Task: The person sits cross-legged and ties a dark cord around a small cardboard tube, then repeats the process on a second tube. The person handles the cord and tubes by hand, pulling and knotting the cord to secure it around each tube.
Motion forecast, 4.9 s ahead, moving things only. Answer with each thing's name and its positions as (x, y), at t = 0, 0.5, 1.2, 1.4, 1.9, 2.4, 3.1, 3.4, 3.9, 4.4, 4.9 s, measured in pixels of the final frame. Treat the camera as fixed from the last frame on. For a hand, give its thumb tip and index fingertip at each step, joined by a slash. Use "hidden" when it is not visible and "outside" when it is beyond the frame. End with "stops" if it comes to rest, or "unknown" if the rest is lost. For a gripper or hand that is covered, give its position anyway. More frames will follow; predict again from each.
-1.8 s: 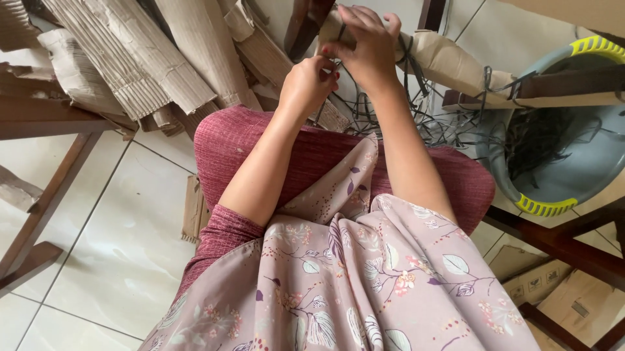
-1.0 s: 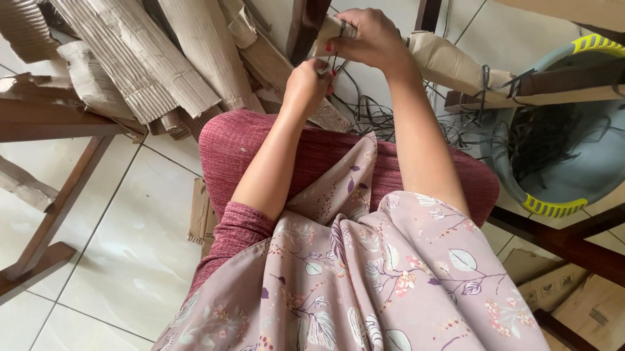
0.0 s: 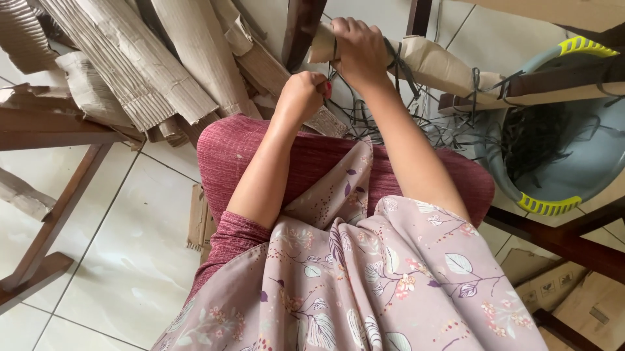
small cardboard tube: (344, 45) (351, 48) (359, 50) (359, 50) (355, 52) (358, 42) stops
small metal cutter: hidden (338, 116) (359, 98) (366, 102) hidden hidden hidden hidden hidden hidden hidden
left hand: (310, 94)/(324, 101) (322, 87)/(328, 103) (338, 58)/(341, 59) (340, 62)/(340, 58) (337, 63)/(341, 55) (338, 66)/(337, 66) (325, 58)/(334, 53) (337, 66)/(337, 54) (330, 48)/(326, 52) (311, 43)/(315, 48) (313, 39)/(317, 45)
right hand: (341, 50)/(337, 35) (327, 77)/(323, 66) (336, 76)/(344, 62) (338, 76)/(354, 73) (327, 102)/(340, 96) (343, 69)/(343, 68) (336, 63)/(332, 59) (339, 62)/(333, 70) (355, 64)/(353, 68) (354, 65)/(347, 72) (342, 68)/(336, 68)

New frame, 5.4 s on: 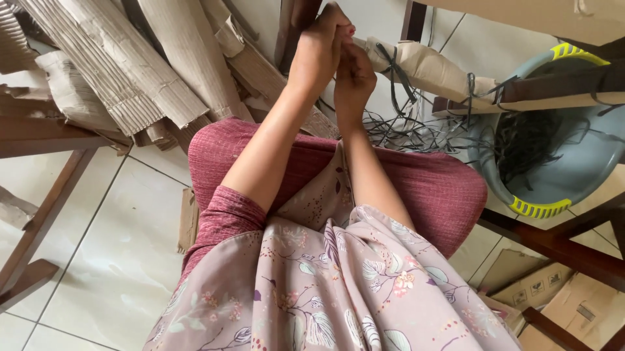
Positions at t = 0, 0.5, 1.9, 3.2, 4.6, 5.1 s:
dark cord: (350, 43) (341, 43) (338, 77) (347, 38) (342, 43) (341, 42)
left hand: (336, 27)/(343, 32) (333, 52)/(338, 39) (334, 41)/(338, 43) (317, 55)/(334, 58) (332, 52)/(336, 37) (332, 61)/(342, 29)
right hand: (341, 55)/(340, 43) (346, 46)/(340, 45) (334, 96)/(332, 94) (364, 36)/(354, 40) (343, 52)/(373, 44) (341, 57)/(343, 44)

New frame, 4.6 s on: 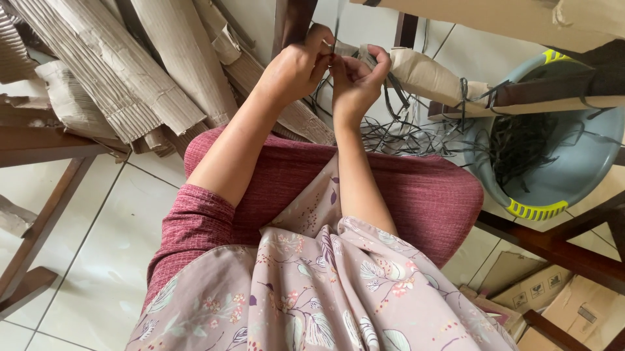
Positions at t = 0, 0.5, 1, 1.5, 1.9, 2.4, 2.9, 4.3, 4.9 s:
dark wooden chair: (486, 61) (486, 61) (486, 61) (486, 61) (486, 61) (486, 61) (486, 61) (426, 0) (366, 19)
dark cord: (334, 49) (333, 47) (333, 47) (335, 46) (333, 57) (424, 58) stops
left hand: (324, 58)/(328, 43) (325, 66)/(333, 35) (325, 57)/(325, 44) (329, 54)/(334, 28) (315, 57)/(317, 36) (319, 64)/(316, 59) (323, 71)/(297, 49) (358, 55)/(344, 44) (356, 60)/(346, 44)
right hand: (335, 58)/(365, 50) (334, 63)/(335, 49) (345, 62)/(333, 61) (345, 61)/(332, 56) (349, 62)/(349, 63) (365, 87)/(375, 78) (390, 81)/(426, 54) (442, 64)/(468, 29) (342, 136)/(370, 105)

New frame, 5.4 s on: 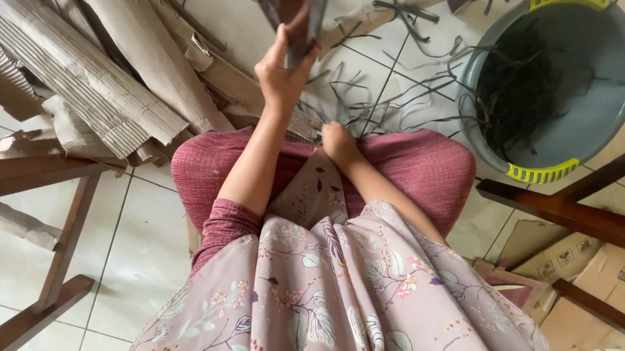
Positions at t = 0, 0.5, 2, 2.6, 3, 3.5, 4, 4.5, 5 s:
dark wooden chair: (303, 15) (378, 25) (337, 17) stops
torn corrugated cardboard piece: (236, 86) (236, 86) (236, 86) (248, 30) (266, 60) (343, 89) (382, 42) (374, 46) (367, 58)
left hand: (314, 50)/(284, 24) (369, 52)/(368, 12) (317, 155)/(315, 159) (276, 89)/(262, 71) (225, 51)/(251, 48) (338, 134)/(352, 99) (328, 35)/outside (333, 139)/(347, 133) (329, 151)/(343, 130)
right hand: (331, 132)/(327, 140) (345, 115)/(352, 106) (251, 101)/(246, 97) (274, 74)/(284, 68) (303, 106)/(297, 91) (323, 127)/(361, 56) (370, 73)/(385, 73) (363, 71)/(378, 65) (361, 78)/(383, 72)

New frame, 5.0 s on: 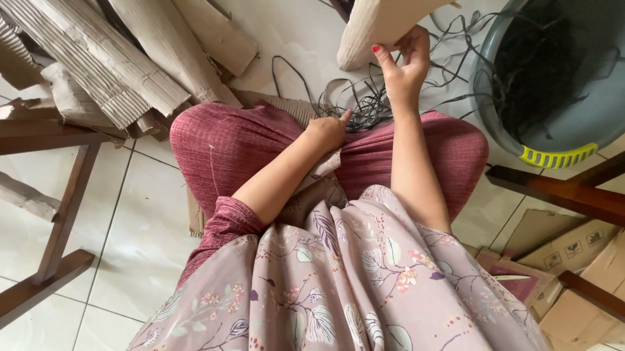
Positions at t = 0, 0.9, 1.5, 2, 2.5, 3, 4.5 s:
torn corrugated cardboard piece: (383, 21) (394, 8) (394, 8) (394, 8) (394, 8) outside (385, 2)
dark cord: hidden (300, 77) (343, 82) (342, 72) (380, 77) (446, 53) (400, 48)
left hand: (337, 129)/(352, 108) (320, 96)/(319, 94) (324, 58)/(336, 62) (338, 63)/(349, 55) (372, 73)/(380, 68) (399, 9)/outside (369, 56)/(358, 25)
right hand: (375, 45)/(399, 37) (314, 90)/(310, 85) (357, 104)/(358, 102) (373, 114)/(372, 110) (394, 88)/(391, 80) (508, 69)/(506, 63) (426, 8)/(440, 22)

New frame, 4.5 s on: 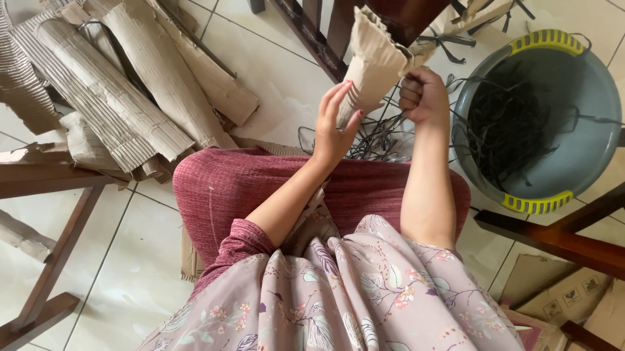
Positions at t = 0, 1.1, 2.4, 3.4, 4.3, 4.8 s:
dark cord: (386, 102) (386, 96) (344, 98) (356, 92) (369, 105) (370, 98)
left hand: (359, 109)/(348, 84) (339, 70)/(337, 72) (349, 140)/(344, 138) (356, 89)/(350, 67) (362, 98)/(365, 96) (364, 99)/(370, 95)
right hand: (407, 71)/(420, 82) (398, 80)/(414, 78) (354, 85)/(378, 96) (370, 98)/(359, 109) (366, 120)/(368, 114) (363, 114)/(363, 104)

